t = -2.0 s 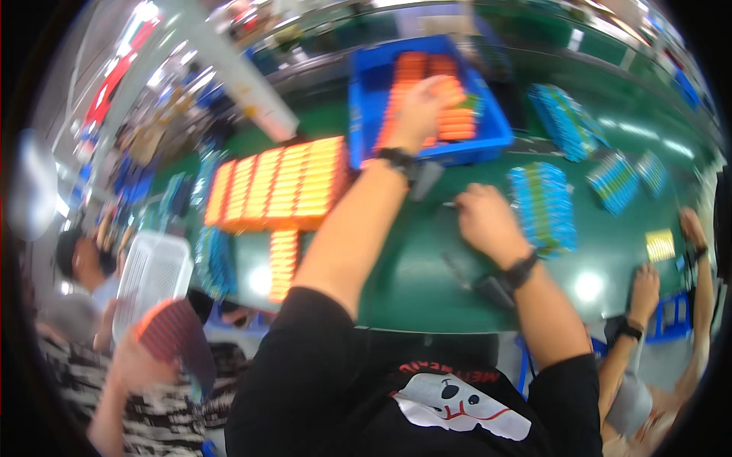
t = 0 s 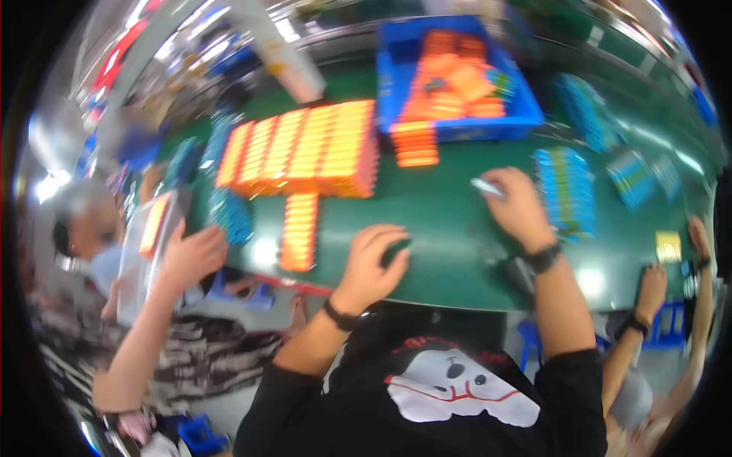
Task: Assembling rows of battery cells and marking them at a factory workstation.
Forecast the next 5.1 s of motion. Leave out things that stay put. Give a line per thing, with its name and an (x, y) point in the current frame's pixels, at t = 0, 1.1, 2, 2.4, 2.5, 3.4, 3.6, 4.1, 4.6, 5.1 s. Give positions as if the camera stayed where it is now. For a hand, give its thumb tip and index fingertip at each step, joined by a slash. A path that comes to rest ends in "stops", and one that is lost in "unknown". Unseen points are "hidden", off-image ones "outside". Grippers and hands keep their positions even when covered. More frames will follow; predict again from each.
white marker pen: (487, 187) (488, 190) (491, 189) (491, 190) (491, 190) (490, 187) (476, 194) stops
left hand: (401, 254)/(401, 237) (322, 241)/(288, 217) (309, 236)/(284, 223) (282, 231)/(256, 220) (270, 221)/(239, 210) (259, 208)/(226, 200) (264, 208)/(231, 201) (273, 205)/(245, 200) (277, 209)/(253, 194) (274, 210)/(251, 197)
right hand: (493, 193)/(490, 183) (491, 198)/(489, 183) (490, 197)/(489, 182) (490, 197)/(490, 182) (490, 197)/(491, 182) (495, 188)/(496, 176) (464, 199)/(464, 183) (304, 258)/(299, 236) (227, 222)/(233, 192) (216, 209)/(223, 188)

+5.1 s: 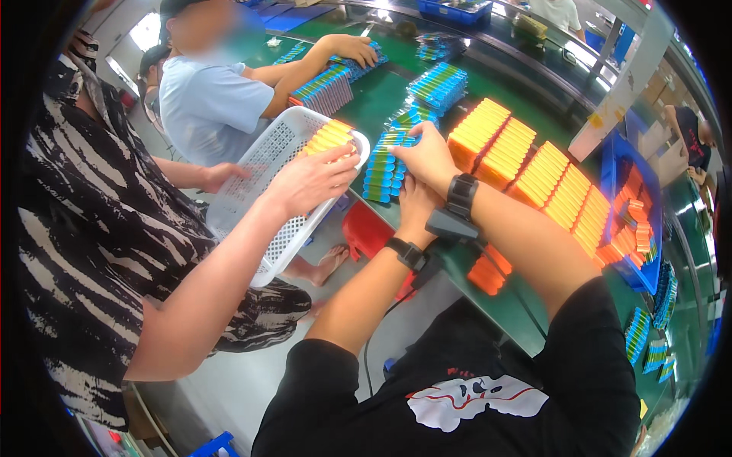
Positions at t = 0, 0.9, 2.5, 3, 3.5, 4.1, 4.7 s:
stack of orange battery rows: (591, 222) (591, 222) (591, 222) (591, 222) (591, 222) (582, 226) (568, 312)
row of blue-green batteries: (400, 137) (379, 121) (318, 150) hidden hidden hidden hidden
left hand: (457, 200)/(438, 166) (458, 199)/(434, 162) (427, 201)/(419, 177) (449, 193)/(429, 157) (438, 195)/(435, 170) (558, 265)/(542, 239) (527, 314)/(520, 296)
right hand: (396, 147)/(416, 132) (391, 116)/(389, 110) (309, 137)/(312, 122) (444, 218)/(442, 204) (608, 253)/(590, 245) (592, 230)/(575, 224) (580, 304)/(562, 292)

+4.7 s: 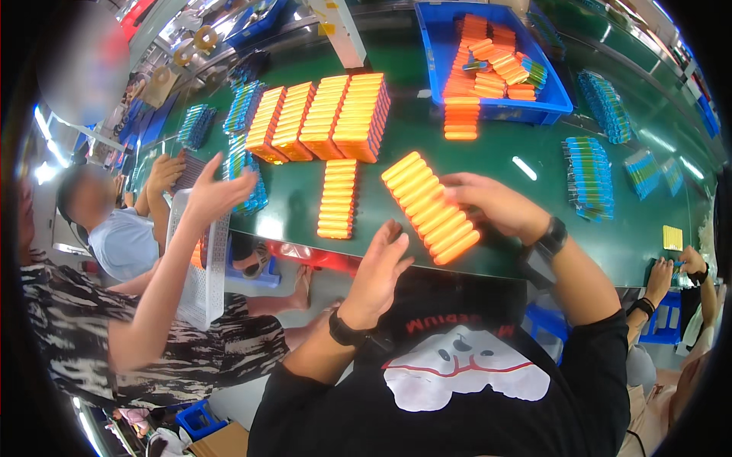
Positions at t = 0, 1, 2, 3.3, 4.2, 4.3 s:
stack of orange battery rows: (432, 208) (435, 242) (306, 286) (180, 242) (195, 227) (196, 227)
left hand: (396, 236)/(395, 220) (423, 225)/(433, 209) (303, 272)/(318, 245) (169, 241)/(178, 235) (196, 222)/(205, 214) (192, 221)/(199, 212)
right hand: (446, 190)/(438, 188) (449, 232)/(434, 220) (336, 297)/(328, 239) (401, 310)/(390, 284) (417, 325)/(410, 307) (421, 324)/(411, 305)

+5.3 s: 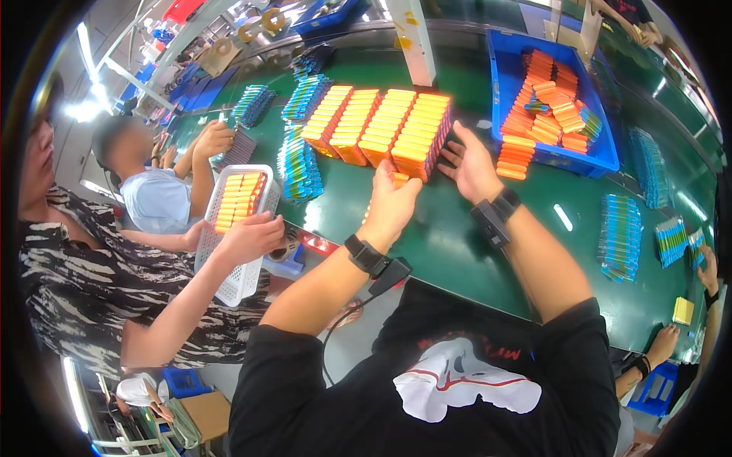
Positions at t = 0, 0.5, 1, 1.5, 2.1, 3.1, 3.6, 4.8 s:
stack of orange battery rows: (422, 136) (438, 134) (448, 143) (466, 188) (486, 224) (200, 238) (185, 206) (224, 207)
left hand: (421, 177)/(401, 154) (430, 179)/(406, 161) (436, 151)/(453, 163) (458, 161)/(471, 171) (479, 197)/(490, 207) (176, 209)/(203, 188) (181, 187)/(189, 177) (223, 192)/(232, 182)
right hand: (456, 122)/(454, 128) (461, 112)/(444, 123) (454, 130)/(446, 135) (473, 171)/(461, 169) (504, 209)/(477, 213) (202, 254)/(198, 188) (178, 211)/(204, 175) (207, 204)/(218, 208)

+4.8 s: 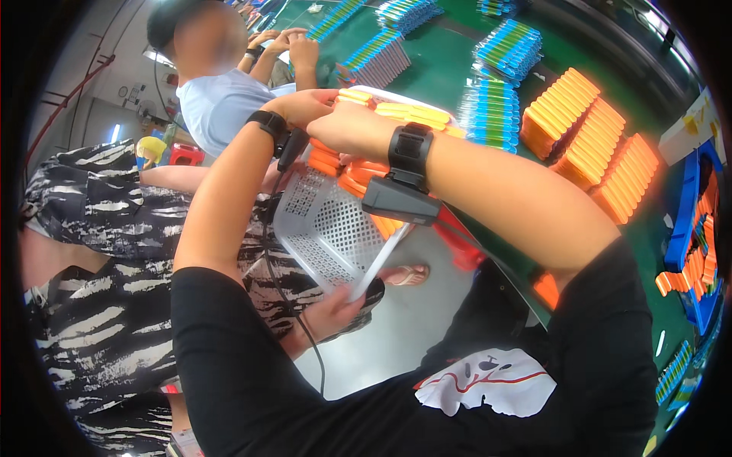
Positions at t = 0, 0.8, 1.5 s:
left hand: (343, 115)/(358, 102) (345, 92)/(338, 92) (594, 368)/(602, 354)
right hand: (318, 130)/(331, 136) (391, 76)/(406, 83) (618, 349)/(615, 343)

